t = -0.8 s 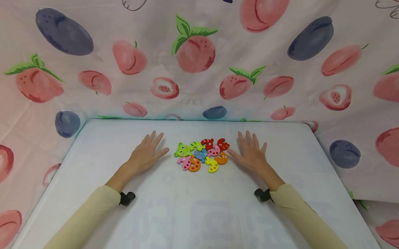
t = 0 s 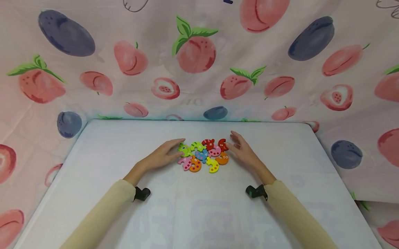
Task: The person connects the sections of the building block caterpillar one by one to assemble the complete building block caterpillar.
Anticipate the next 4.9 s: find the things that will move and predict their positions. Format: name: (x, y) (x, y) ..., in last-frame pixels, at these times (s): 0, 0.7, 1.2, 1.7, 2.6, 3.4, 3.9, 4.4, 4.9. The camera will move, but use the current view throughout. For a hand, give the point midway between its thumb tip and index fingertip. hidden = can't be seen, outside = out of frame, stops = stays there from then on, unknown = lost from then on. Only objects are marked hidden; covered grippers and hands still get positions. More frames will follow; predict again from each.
green caterpillar head block: (185, 150) (185, 151) (184, 151) (183, 152) (183, 151) (176, 150) (165, 149) (165, 149) (157, 152)
red dotted caterpillar block: (223, 145) (223, 145) (223, 145) (226, 143) (230, 141) (237, 141) (229, 141) (215, 150) (187, 154)
left hand: (185, 147) (186, 149) (186, 150) (185, 151) (186, 150) (179, 149) (168, 148) (168, 148) (161, 152)
right hand: (229, 138) (222, 143) (223, 144) (227, 141) (228, 140) (237, 135) (230, 137) (212, 150) (183, 154)

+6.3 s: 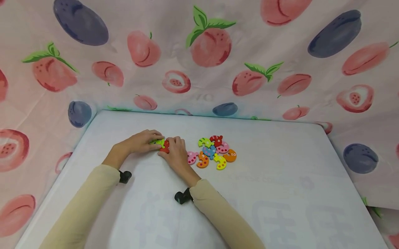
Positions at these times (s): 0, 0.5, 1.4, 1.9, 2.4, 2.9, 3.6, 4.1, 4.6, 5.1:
orange dotted caterpillar block: (203, 160) (203, 160) (203, 160) (203, 160) (203, 160) (203, 164) (204, 166) (205, 167) (188, 155) (171, 147)
left hand: (164, 143) (164, 144) (164, 143) (165, 144) (168, 147) (169, 149) (167, 150) (166, 149) (165, 148) (163, 146)
right hand: (163, 146) (166, 146) (166, 147) (169, 150) (205, 167) (205, 172) (203, 170) (203, 171) (185, 155) (169, 146)

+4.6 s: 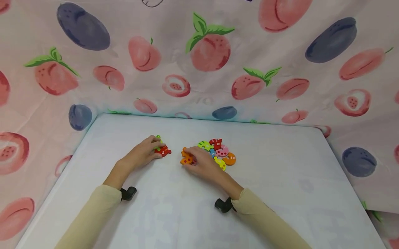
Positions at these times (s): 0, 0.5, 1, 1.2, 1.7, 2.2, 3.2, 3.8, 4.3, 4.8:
orange dotted caterpillar block: (188, 158) (170, 150) (169, 149) (169, 149) (169, 149) (168, 149) stops
right hand: (184, 158) (169, 149) (168, 148) (168, 148) (168, 148) (166, 149) (166, 150) (167, 150) (167, 151) (169, 156)

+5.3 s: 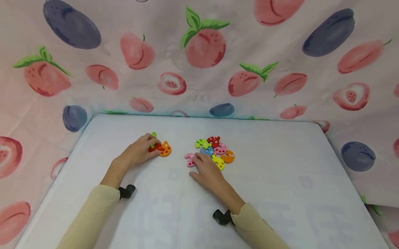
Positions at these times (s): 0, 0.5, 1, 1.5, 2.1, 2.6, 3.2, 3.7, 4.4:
pink dotted caterpillar block: (190, 160) (190, 161) (190, 162) (190, 162) (186, 155) (171, 148) (166, 145) (166, 145) hidden
right hand: (192, 165) (191, 166) (190, 166) (189, 165) (184, 156) (171, 148) (166, 144) (166, 144) unknown

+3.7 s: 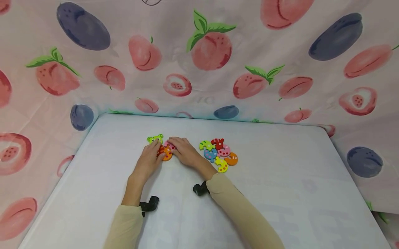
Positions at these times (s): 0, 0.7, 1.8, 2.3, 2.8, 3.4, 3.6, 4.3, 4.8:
left hand: (164, 148) (165, 148) (165, 149) (168, 149) (172, 151) stops

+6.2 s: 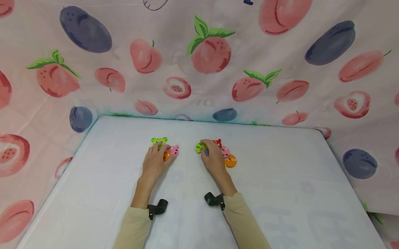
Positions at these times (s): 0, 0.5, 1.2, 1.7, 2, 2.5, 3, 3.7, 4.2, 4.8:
green caterpillar head block: (160, 142) (159, 142) (165, 142) (171, 143) stops
orange dotted caterpillar block: (167, 154) (167, 155) (168, 157) (173, 159) (175, 158) (175, 157) (175, 158) (175, 157) (176, 157) (178, 162)
pink dotted caterpillar block: (174, 150) (174, 151) (177, 154) (181, 156) stops
green striped caterpillar block: (201, 147) (201, 146) (194, 144) (188, 148) (190, 148) (189, 148) (188, 148) (189, 148) stops
left hand: (174, 152) (174, 152) (177, 155) (181, 155) stops
right hand: (202, 145) (202, 146) (197, 141) (191, 146) (193, 145) (192, 146) (191, 147) (190, 148) (190, 149) (220, 149)

